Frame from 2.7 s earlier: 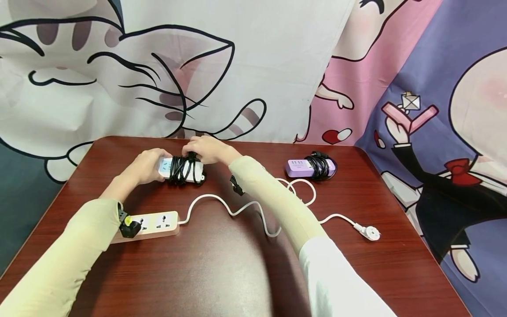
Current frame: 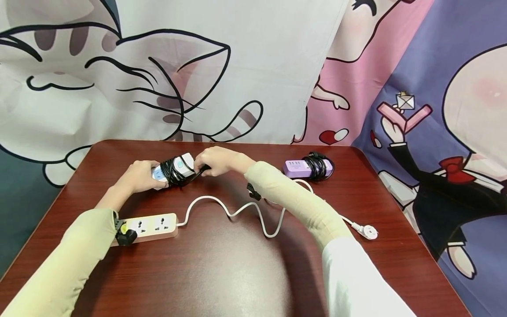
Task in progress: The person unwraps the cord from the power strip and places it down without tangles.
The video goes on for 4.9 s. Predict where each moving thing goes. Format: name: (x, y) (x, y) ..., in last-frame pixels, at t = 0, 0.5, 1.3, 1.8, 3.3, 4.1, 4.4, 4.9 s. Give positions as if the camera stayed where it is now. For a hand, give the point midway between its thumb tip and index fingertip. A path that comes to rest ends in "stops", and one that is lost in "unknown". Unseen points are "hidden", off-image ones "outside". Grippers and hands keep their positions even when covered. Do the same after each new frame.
white and blue power strip with black cord: (173, 170) (174, 169) (169, 162) (169, 160) (174, 160) stops
right hand: (199, 175) (204, 180) (214, 173) (215, 174) (211, 176) (193, 175) (194, 172) (193, 167)

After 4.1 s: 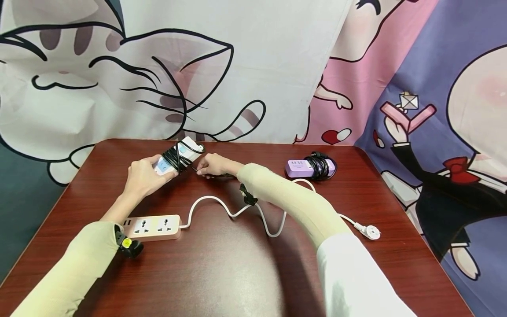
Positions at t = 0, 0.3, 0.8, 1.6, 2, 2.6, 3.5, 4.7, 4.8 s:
white and blue power strip with black cord: (177, 158) (177, 158) (176, 158) (176, 163) (176, 165) (173, 166) (161, 161) (164, 158) (164, 158)
left hand: (166, 164) (165, 164) (166, 163) (165, 168) (164, 169) (159, 170) (148, 167) stops
right hand: (196, 174) (197, 171) (196, 166) (202, 157) (199, 153) (198, 150) (202, 150) (219, 140) (219, 139)

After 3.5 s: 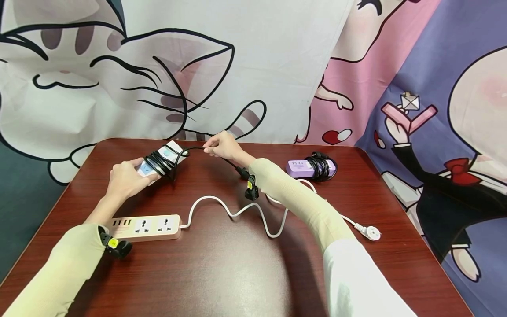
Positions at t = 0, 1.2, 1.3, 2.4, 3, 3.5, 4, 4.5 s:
right hand: (202, 150) (220, 140) (220, 139) (211, 146) (202, 152) (201, 143) (201, 154) (203, 158)

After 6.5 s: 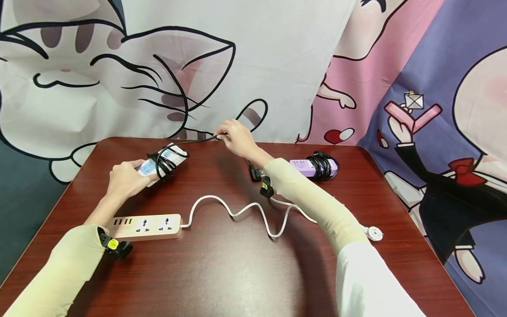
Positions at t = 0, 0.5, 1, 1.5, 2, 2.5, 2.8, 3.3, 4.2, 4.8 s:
white and blue power strip with black cord: (162, 163) (156, 162) (155, 159) (157, 156) (160, 155) (163, 154) (166, 154) (168, 154) (168, 154) (173, 164)
left hand: (150, 168) (143, 168) (142, 165) (144, 162) (148, 161) (150, 160) (154, 159) (157, 160) (154, 160) (159, 167)
right hand: (214, 135) (219, 142) (225, 146) (227, 146) (225, 152) (214, 154) (199, 151) (189, 151) (197, 145) (201, 135)

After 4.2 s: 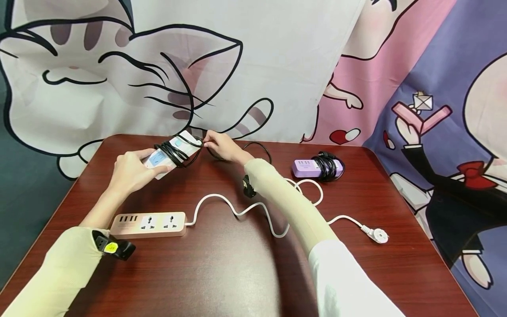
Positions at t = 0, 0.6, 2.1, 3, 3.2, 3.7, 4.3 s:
white and blue power strip with black cord: (173, 152) (179, 163) (179, 172) (173, 166) (171, 165) (167, 162) (167, 159)
left hand: (160, 158) (165, 166) (166, 173) (160, 170) (158, 169) (154, 167) (155, 164)
right hand: (203, 144) (207, 134) (215, 122) (211, 138) (213, 141) (216, 155) (218, 159)

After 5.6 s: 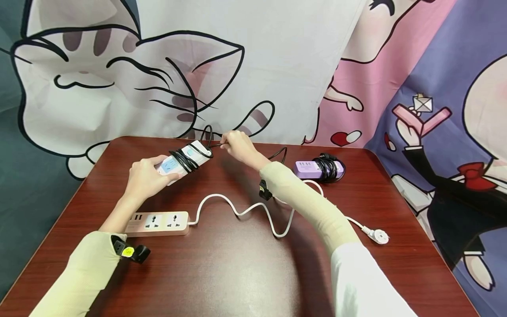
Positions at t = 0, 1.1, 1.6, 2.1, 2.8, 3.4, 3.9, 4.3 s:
white and blue power strip with black cord: (183, 161) (186, 170) (177, 173) (167, 172) (162, 169) (160, 166) stops
left hand: (171, 166) (175, 174) (166, 176) (153, 176) (149, 173) (147, 170) stops
right hand: (220, 145) (220, 136) (220, 138) (222, 145) (223, 154) (223, 157) (225, 161) (225, 163)

